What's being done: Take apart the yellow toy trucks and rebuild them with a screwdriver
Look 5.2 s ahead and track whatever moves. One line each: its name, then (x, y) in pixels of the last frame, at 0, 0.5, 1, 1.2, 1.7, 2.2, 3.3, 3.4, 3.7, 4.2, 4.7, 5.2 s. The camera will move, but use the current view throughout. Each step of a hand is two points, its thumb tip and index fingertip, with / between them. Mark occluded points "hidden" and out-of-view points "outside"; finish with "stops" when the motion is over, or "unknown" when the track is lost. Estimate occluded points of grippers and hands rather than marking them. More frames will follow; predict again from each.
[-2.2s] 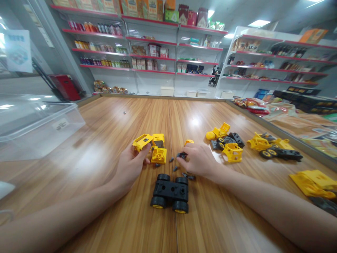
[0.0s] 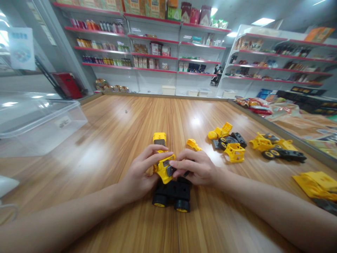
yellow toy truck cab: (165, 169) (165, 169) (159, 156) (158, 154) (162, 161) (163, 167) stops
gray toy grille plate: (171, 171) (169, 170) (161, 154) (160, 152) (165, 160) (167, 165) stops
small black screwdriver: (187, 174) (189, 174) (192, 161) (185, 159) (182, 160) (188, 171) (186, 174) (186, 175) (187, 173) (195, 170) (192, 166) (186, 172)
small gray screw: (174, 159) (174, 159) (174, 159) (174, 159) (174, 160) (172, 162) (173, 165) (173, 165) (174, 164) (180, 163) (180, 160) (172, 162)
left hand: (159, 168)/(172, 155) (164, 171)/(173, 165) (158, 160)/(162, 151) (157, 157)/(160, 149) (156, 162)/(166, 156) (158, 166)/(170, 159) (158, 166)/(169, 161) (158, 166)/(169, 161) (158, 166)/(169, 159) (162, 171)/(165, 160) (159, 165)/(167, 158) (157, 165)/(170, 159)
right hand: (178, 173)/(172, 166) (177, 180)/(173, 162) (183, 156)/(178, 152) (182, 158)/(176, 155) (178, 161)/(176, 159) (179, 168)/(177, 163) (179, 170)/(175, 164) (180, 168)/(175, 165) (177, 169)/(175, 164) (181, 168)/(181, 161) (182, 164)/(182, 161) (179, 168)/(170, 159)

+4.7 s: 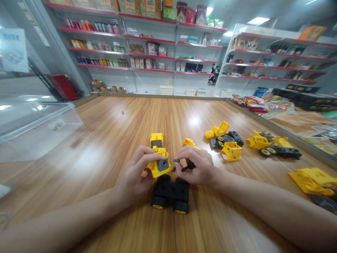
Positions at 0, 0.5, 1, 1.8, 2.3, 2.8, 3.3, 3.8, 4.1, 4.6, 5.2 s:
small black screwdriver: (189, 167) (183, 172) (186, 173) (187, 159) (185, 167) (186, 161) (182, 168) (183, 173) (181, 176) stops
small gray screw: (176, 161) (169, 163) hidden hidden (177, 162) hidden hidden hidden hidden (167, 165) (166, 165)
left hand: (155, 166)/(163, 159) (154, 167)/(166, 159) (156, 167)/(163, 162) (153, 167)/(162, 164) (157, 170)/(167, 166) (152, 164)/(162, 159) (157, 167)/(165, 162) stops
right hand: (179, 164)/(178, 162) (175, 169)/(167, 160) (178, 168)/(171, 165) (172, 159)/(172, 158) (177, 166)/(168, 158) (171, 162)/(172, 166) (171, 169)/(171, 169) (177, 168)/(167, 164) (171, 174)/(170, 171) (178, 169)/(169, 168) (176, 173)/(167, 168)

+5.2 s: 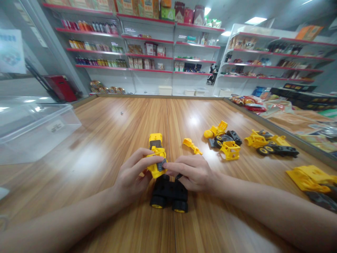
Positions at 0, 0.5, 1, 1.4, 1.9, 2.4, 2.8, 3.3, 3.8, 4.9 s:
gray toy grille plate: (161, 166) (163, 167) (164, 174) (164, 168) (162, 164) (163, 165) stops
small black screwdriver: (179, 176) (182, 169) (178, 175) (176, 166) stops
left hand: (151, 165)/(163, 160) (150, 165)/(164, 161) (154, 171)/(166, 166) (153, 167)/(164, 162) (151, 164)/(163, 159) (151, 166)/(164, 159) (152, 165)/(165, 159) (151, 166)/(164, 160) stops
right hand: (175, 173)/(166, 168) (173, 168)/(169, 164) (165, 186)/(172, 176) (171, 172)/(171, 168) (172, 168)/(171, 167) (172, 167)/(171, 167) (173, 168)/(171, 165) (172, 167)/(171, 167) (173, 168)/(173, 169) (173, 169)/(171, 166)

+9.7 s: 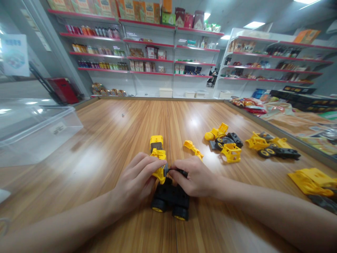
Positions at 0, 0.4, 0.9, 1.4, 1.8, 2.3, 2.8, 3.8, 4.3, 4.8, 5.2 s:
yellow toy truck cab: (161, 173) (159, 161) (162, 168) (164, 160) (157, 152) (151, 147) (141, 142) (154, 158) (153, 159) (154, 158) (152, 157)
gray toy grille plate: (165, 171) (161, 162) (163, 171) (165, 168) (159, 157) (152, 149) (143, 142) hidden hidden hidden hidden
small black screwdriver: (180, 171) (184, 162) (182, 168) (184, 169) (187, 160) (184, 161) (182, 157) (177, 155) (179, 161) (181, 158) (184, 160)
small gray screw: hidden (163, 162) (164, 171) (165, 168) (159, 159) hidden hidden hidden hidden hidden hidden
gray toy cab panel: (156, 146) (156, 146) (156, 146) (156, 146) (156, 146) (156, 146) (156, 146) (162, 152) (161, 155) (163, 153) (165, 152)
left hand: (155, 171)/(166, 164) (156, 166)/(155, 153) (160, 174)/(162, 158) (160, 177)/(158, 148) (159, 163)/(150, 143) (152, 154)/(142, 139) (145, 146)/(140, 140) (158, 166)/(157, 144) (155, 167)/(156, 146) (156, 168)/(157, 149) (153, 164)/(154, 149)
right hand: (172, 174)/(172, 178) (177, 165)/(174, 161) (169, 187)/(168, 156) (171, 176)/(171, 157) (179, 159)/(177, 146) (178, 161)/(172, 157) (176, 157)/(171, 151) (174, 156)/(168, 152) (167, 164)/(164, 154) (165, 164)/(166, 150) (166, 162)/(168, 145)

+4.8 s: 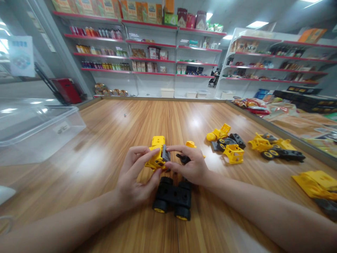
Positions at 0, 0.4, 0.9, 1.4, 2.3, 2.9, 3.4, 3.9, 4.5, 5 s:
small black screwdriver: (183, 159) (186, 160) (183, 162) (183, 164) (180, 163) (176, 168) (182, 168) (178, 169) (177, 162) (175, 163)
gray toy cab panel: (165, 154) (167, 152) (164, 155) (166, 155) (162, 161) (162, 163) (163, 162) hidden hidden hidden
black wheeled toy chassis: (173, 198) (173, 198) (173, 198) (173, 198) (168, 196) stops
left hand: (158, 169)/(159, 149) (155, 165)/(156, 149) (158, 167)/(162, 156) (154, 167)/(153, 145) (159, 165)/(155, 146) (159, 165)/(151, 147) (156, 164)/(157, 150) (157, 166)/(165, 153) (158, 166)/(163, 160) (157, 165)/(164, 161)
right hand: (167, 165)/(168, 150) (168, 163)/(170, 146) (166, 167)/(165, 152) (168, 167)/(167, 152) (176, 165)/(172, 163) (170, 172)/(169, 167) (168, 169)/(171, 163) (166, 173)/(169, 167) (171, 166)/(171, 165) (171, 167)/(169, 162)

